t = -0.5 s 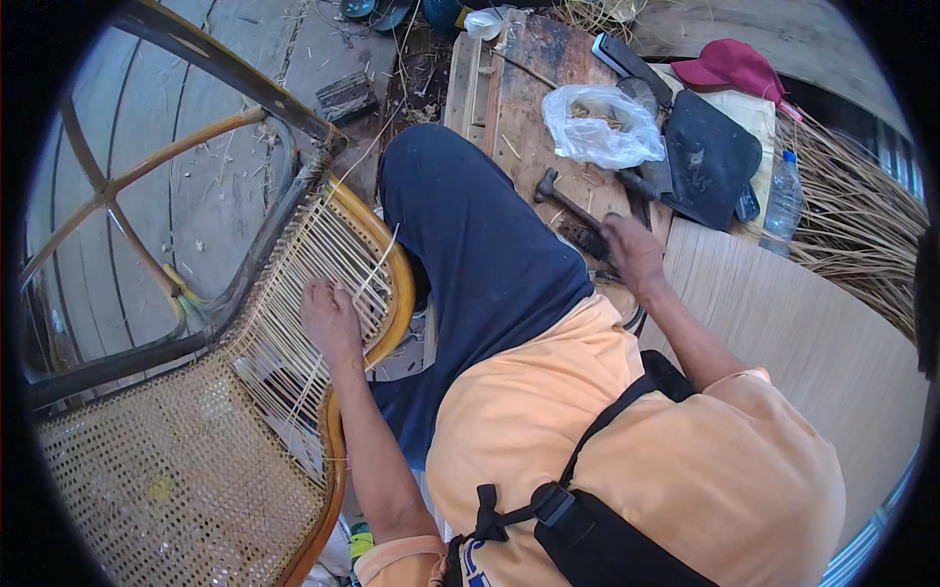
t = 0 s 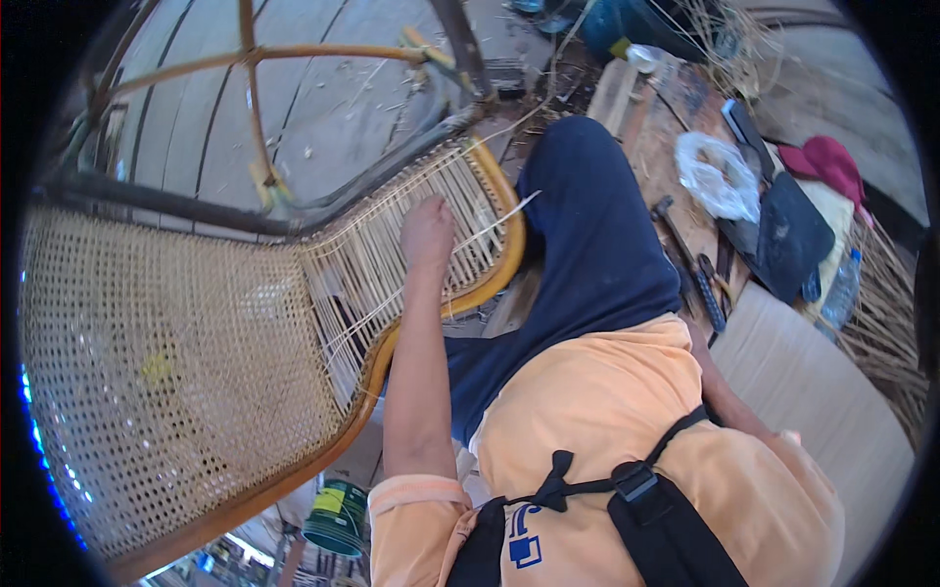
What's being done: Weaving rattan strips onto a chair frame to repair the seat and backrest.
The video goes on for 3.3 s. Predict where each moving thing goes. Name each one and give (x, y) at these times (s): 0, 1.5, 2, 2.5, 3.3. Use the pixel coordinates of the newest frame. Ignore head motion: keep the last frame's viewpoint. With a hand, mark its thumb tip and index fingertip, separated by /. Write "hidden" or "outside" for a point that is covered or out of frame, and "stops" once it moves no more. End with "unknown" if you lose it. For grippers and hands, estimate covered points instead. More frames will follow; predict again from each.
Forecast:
black-handled scissors: hidden (541, 194) (670, 245) (670, 236) (670, 236)
left hand: (444, 207)/(441, 201) (465, 159)/(462, 160) (461, 160)/(457, 158) (457, 162)/(451, 161) (453, 165)/(446, 167)
right hand: (671, 325)/(669, 318) (469, 171)/(497, 175) (662, 204)/(672, 212) (681, 118)/(683, 112) (639, 30)/(639, 26)

